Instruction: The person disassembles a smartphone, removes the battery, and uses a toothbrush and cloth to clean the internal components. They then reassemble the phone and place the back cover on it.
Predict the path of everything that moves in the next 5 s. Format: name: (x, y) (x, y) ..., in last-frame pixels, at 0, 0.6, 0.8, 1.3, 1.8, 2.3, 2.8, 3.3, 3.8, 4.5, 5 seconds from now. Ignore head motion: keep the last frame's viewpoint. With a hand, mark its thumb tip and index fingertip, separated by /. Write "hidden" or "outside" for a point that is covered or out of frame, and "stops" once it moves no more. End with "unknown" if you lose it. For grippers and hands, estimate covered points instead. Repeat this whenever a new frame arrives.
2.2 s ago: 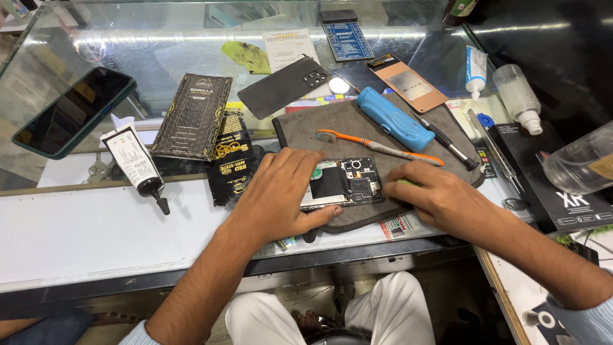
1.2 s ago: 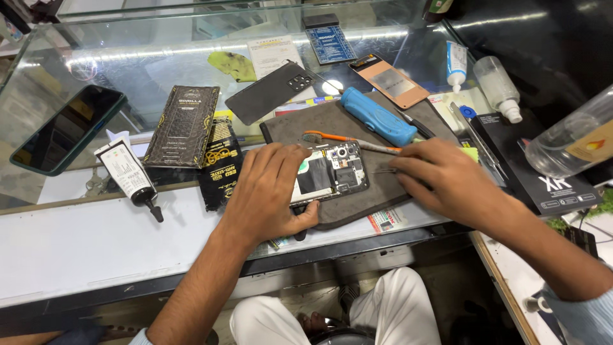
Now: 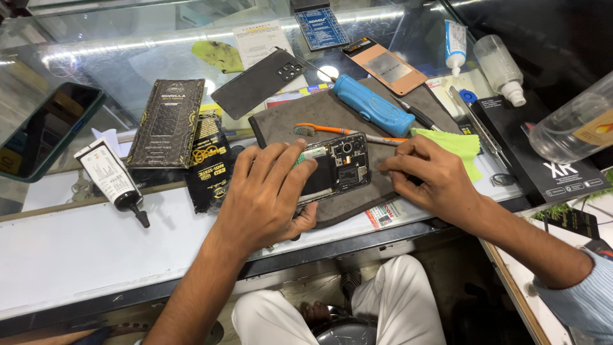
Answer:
thin metal blade: (381, 171) (374, 145) (374, 144) (372, 141) (371, 138) (371, 139) (369, 136) hidden hidden hidden (359, 167)
right hand: (393, 174)/(384, 165) (388, 157)/(383, 145) (388, 160)/(380, 146) (385, 175)/(380, 159) (385, 140)/(378, 130) (381, 140)/(377, 130) (380, 153)/(375, 135) (380, 175)/(372, 156) (386, 182)/(380, 167) (376, 178)/(370, 161) (365, 173)/(362, 158)

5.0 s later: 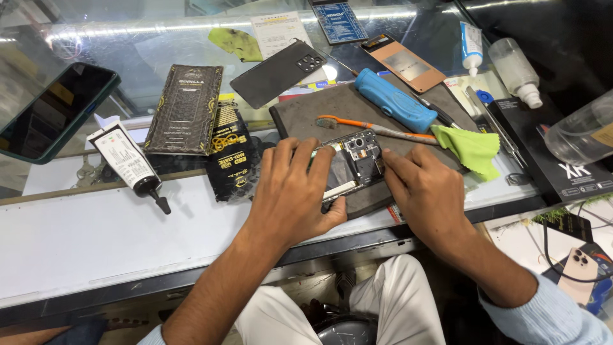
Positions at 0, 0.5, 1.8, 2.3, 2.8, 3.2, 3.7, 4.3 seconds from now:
orange toothbrush: (381, 129) (381, 129) (381, 129) (381, 129) (381, 129) (384, 134) (404, 68) (414, 172)
right hand: (386, 167)/(384, 152) (380, 156)/(380, 142) (379, 162)/(378, 149) (409, 170)/(412, 161) (421, 174)/(415, 161) (431, 156)/(435, 136) (421, 96)/(418, 71) (420, 181)/(397, 143)

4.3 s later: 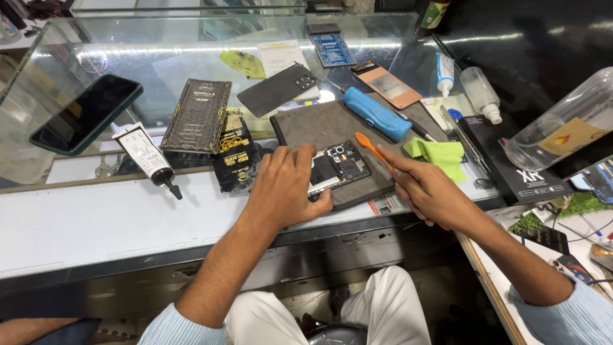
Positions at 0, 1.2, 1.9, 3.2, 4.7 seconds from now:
opened smartphone with exposed internals: (322, 170) (321, 171) (322, 170) (332, 169) (296, 156)
orange toothbrush: (391, 169) (384, 176) (383, 207) (481, 162) (454, 147)
left hand: (326, 191)/(310, 151) (324, 193)/(310, 156) (324, 190)/(312, 145) (317, 187)/(289, 151) (292, 110)/(290, 96)
right hand: (393, 171)/(374, 142) (395, 192)/(377, 160) (392, 234)/(375, 193) (490, 194)/(492, 161) (451, 133)/(461, 123)

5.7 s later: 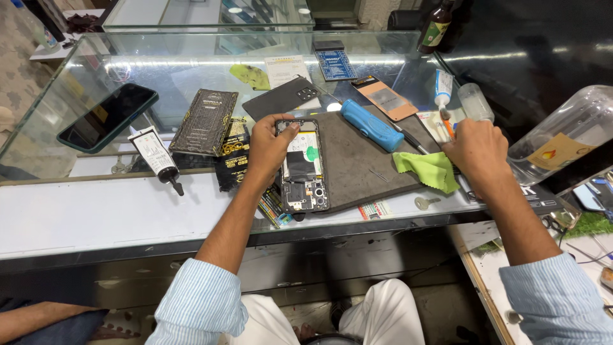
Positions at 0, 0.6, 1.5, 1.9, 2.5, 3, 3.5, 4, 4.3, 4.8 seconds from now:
orange toothbrush: (453, 137) (377, 166) (451, 135) (452, 155) stops
thin metal blade: (378, 175) (378, 175) (378, 175) (368, 180) (351, 187) (352, 195) (347, 191) (343, 188) (343, 183) (338, 171)
left hand: (297, 126)/(296, 119) (298, 126)/(297, 119) (294, 125)/(290, 116) (295, 122)/(288, 117) (298, 116)/(289, 106) (299, 117)/(290, 108) (298, 119)/(288, 109) stops
right hand: (450, 147)/(463, 141) (383, 174)/(372, 142) (439, 144)/(439, 117) (388, 183)/(391, 171) (363, 196)/(359, 184) (362, 202)/(359, 190) (354, 209)/(353, 193) (349, 198)/(346, 185) (349, 195)/(346, 182) (346, 182)/(343, 170)

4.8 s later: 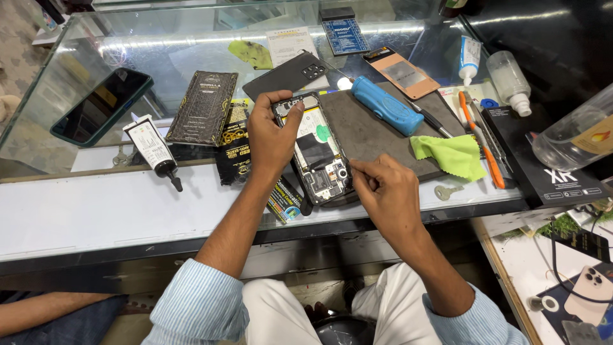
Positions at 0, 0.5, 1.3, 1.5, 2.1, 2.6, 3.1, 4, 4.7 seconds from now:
opened smartphone with exposed internals: (314, 148) (314, 148) (314, 149) (314, 151) (315, 148) (323, 154) (323, 163) stops
thin metal blade: (348, 160) (339, 142) (325, 110) (322, 105) (326, 94) (360, 142) (353, 160) hidden hidden
left hand: (300, 105)/(289, 96) (301, 105)/(290, 97) (301, 105)/(291, 94) (300, 106)/(290, 95) (302, 106)/(293, 92) (316, 112)/(315, 96) (317, 122)/(312, 114) stops
right hand: (356, 174)/(354, 160) (347, 153)/(345, 143) (335, 121)/(333, 111) (330, 115)/(328, 104) (332, 106)/(325, 96) (373, 148)/(367, 138) (365, 152)/(357, 149) (352, 146)/(345, 140) (353, 120)/(349, 110)

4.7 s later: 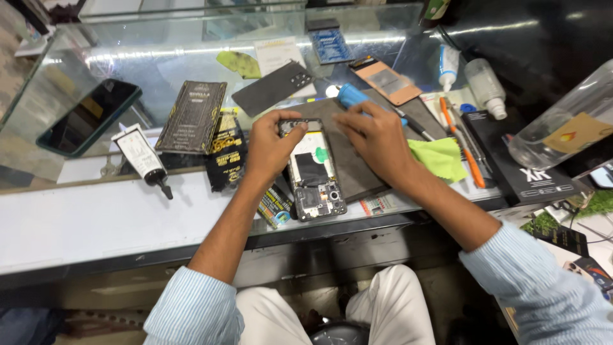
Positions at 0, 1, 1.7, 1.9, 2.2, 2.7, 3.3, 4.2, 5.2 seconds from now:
opened smartphone with exposed internals: (312, 169) (299, 133) (310, 143) (309, 135) (317, 140) (304, 136) (310, 130) (311, 129) (310, 122)
blue rotary tool with metal rod: (362, 103) (382, 115) (424, 186) (407, 180) (380, 182) (402, 188) (397, 178) (395, 173) (401, 137)
left hand: (304, 126)/(299, 119) (270, 121)/(244, 97) (304, 165)/(287, 120) (310, 147)/(272, 109) (319, 147)/(325, 123) (270, 127)/(269, 118) (298, 162)/(277, 125) (296, 155)/(280, 126) (307, 142)/(289, 108)
right hand: (342, 125)/(338, 115) (373, 117)/(385, 79) (408, 139)/(393, 134) (393, 172)/(388, 139) (375, 177)/(369, 138) (397, 185)/(386, 144) (397, 185)/(387, 138) (395, 181)/(373, 140) (416, 151)/(393, 117)

